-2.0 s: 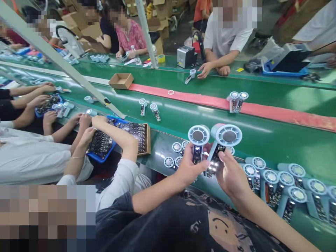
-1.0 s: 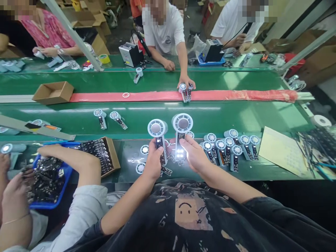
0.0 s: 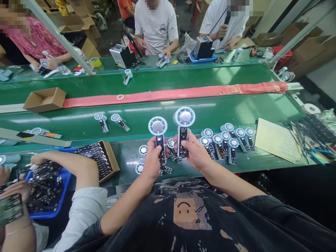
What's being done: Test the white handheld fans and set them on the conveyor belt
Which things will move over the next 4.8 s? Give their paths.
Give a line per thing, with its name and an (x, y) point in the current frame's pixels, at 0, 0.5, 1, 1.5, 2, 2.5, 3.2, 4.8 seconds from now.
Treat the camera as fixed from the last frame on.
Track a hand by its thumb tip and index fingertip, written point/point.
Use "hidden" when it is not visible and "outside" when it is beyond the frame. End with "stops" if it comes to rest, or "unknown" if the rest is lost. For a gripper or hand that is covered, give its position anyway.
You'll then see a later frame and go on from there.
pale handheld fan with exposed circuit board: (159, 134) (158, 136) (160, 137) (175, 133) (196, 130) (202, 131) (201, 131) hidden
pale handheld fan with exposed circuit board: (184, 126) (182, 130) (186, 133) (224, 124) (266, 113) (275, 115) (288, 123) (274, 139)
left hand: (160, 145)/(160, 139) (159, 147)/(158, 139) (160, 149)/(160, 141) (177, 147)/(174, 138) (200, 143)/(193, 134) (207, 144)/(198, 136) (209, 142)/(206, 136) unknown
right hand: (180, 143)/(180, 138) (183, 148)/(180, 138) (185, 148)/(181, 139) (202, 144)/(199, 137) (229, 140)/(219, 130) (232, 138)/(224, 131) (256, 134)/(256, 134) (265, 144)/(266, 146)

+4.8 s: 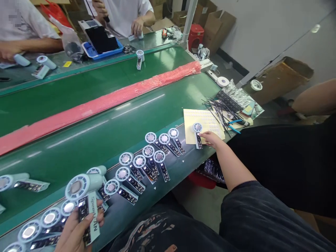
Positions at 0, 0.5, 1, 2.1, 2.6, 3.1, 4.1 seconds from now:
pale handheld fan with exposed circuit board: hidden (78, 205) (86, 200) (25, 250) outside (35, 249) (43, 236)
pale handheld fan with exposed circuit board: (197, 134) (202, 126) (211, 120) stops
pale handheld fan with exposed circuit board: (119, 191) (119, 191) (119, 191) (81, 197) (46, 219) (71, 213) (77, 206)

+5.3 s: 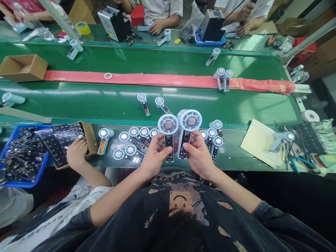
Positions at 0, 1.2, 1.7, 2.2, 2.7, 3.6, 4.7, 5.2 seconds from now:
pale handheld fan with exposed circuit board: (169, 132) (163, 133) (162, 132) (163, 130) (163, 132) (162, 133) (130, 135) (145, 125)
pale handheld fan with exposed circuit board: (188, 130) (185, 131) (185, 130) (184, 128) (184, 130) (182, 131) (148, 136) (159, 130)
pale handheld fan with exposed circuit board: (162, 104) (162, 104) (162, 104) (162, 104) (162, 104) (162, 104) (207, 99) (243, 134)
left hand: (173, 146)/(166, 136) (168, 146)/(163, 138) (165, 146)/(161, 136) (165, 146)/(162, 134) (166, 149)/(163, 135) (168, 149)/(162, 136) (145, 150)/(135, 141) unknown
right hand: (182, 143)/(188, 131) (181, 143)/(188, 134) (178, 144)/(186, 133) (177, 145)/(186, 132) (178, 147)/(186, 134) (175, 148)/(183, 133) (209, 111)/(209, 106) (236, 145)/(236, 142)

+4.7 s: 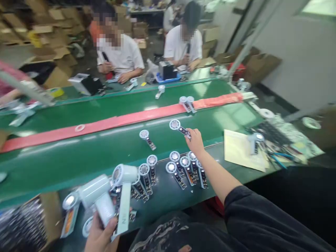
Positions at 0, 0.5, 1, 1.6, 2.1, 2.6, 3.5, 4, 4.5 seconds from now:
pale handheld fan with exposed circuit board: (101, 197) (117, 178) (132, 162) (103, 192) (92, 193) (121, 173) (115, 183) (130, 178) (144, 174)
pale handheld fan with exposed circuit board: (125, 189) (137, 177) (148, 166) (128, 184) (118, 186) (143, 174) (160, 173) (149, 176) (164, 173)
pale handheld fan with exposed circuit board: (179, 127) (223, 150) (217, 150) (220, 156) stops
pale handheld fan with exposed circuit board: (147, 139) (147, 139) (147, 139) (158, 136) (171, 161) (169, 179) hidden hidden hidden
right hand: (186, 136)/(185, 131) (223, 161)/(223, 159) (218, 161)/(218, 157) (162, 144)/(163, 141) (171, 173)/(172, 174) (167, 194)/(171, 182) (147, 195)/(150, 181) (146, 199)/(147, 182) (155, 199)/(154, 178)

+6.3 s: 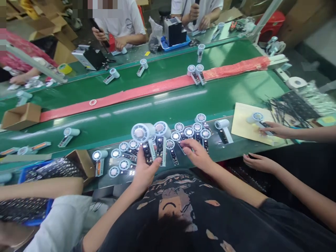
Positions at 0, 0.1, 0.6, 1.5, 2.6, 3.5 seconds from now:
pale handheld fan with exposed circuit board: (144, 139) (147, 140) (136, 143) (143, 145) (158, 144) (156, 164)
pale handheld fan with exposed circuit board: (161, 137) (162, 137) (168, 134) (159, 138) (178, 136) (195, 151)
left hand: (160, 156)/(149, 145) (161, 157)/(148, 143) (152, 157)/(141, 146) (146, 162)/(143, 146) (164, 162)/(158, 144) (161, 171)/(156, 165)
right hand: (182, 146)/(181, 144) (166, 152)/(163, 145) (157, 147)/(159, 139) (155, 160)/(154, 143) (174, 158)/(170, 140) (190, 162)/(188, 157)

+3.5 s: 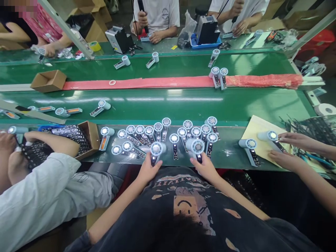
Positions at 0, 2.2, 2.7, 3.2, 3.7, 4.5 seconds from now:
pale handheld fan with exposed circuit board: (156, 153) hidden (173, 127) (172, 126) (176, 127) (178, 130)
pale handheld fan with exposed circuit board: (197, 150) (237, 115) (196, 126) (189, 126) (197, 126) (197, 125)
right hand: (190, 159)/(190, 154) (247, 124)/(226, 122) (192, 140)/(189, 123) (188, 141)/(186, 123) (193, 141)/(195, 128) (193, 141)/(195, 127)

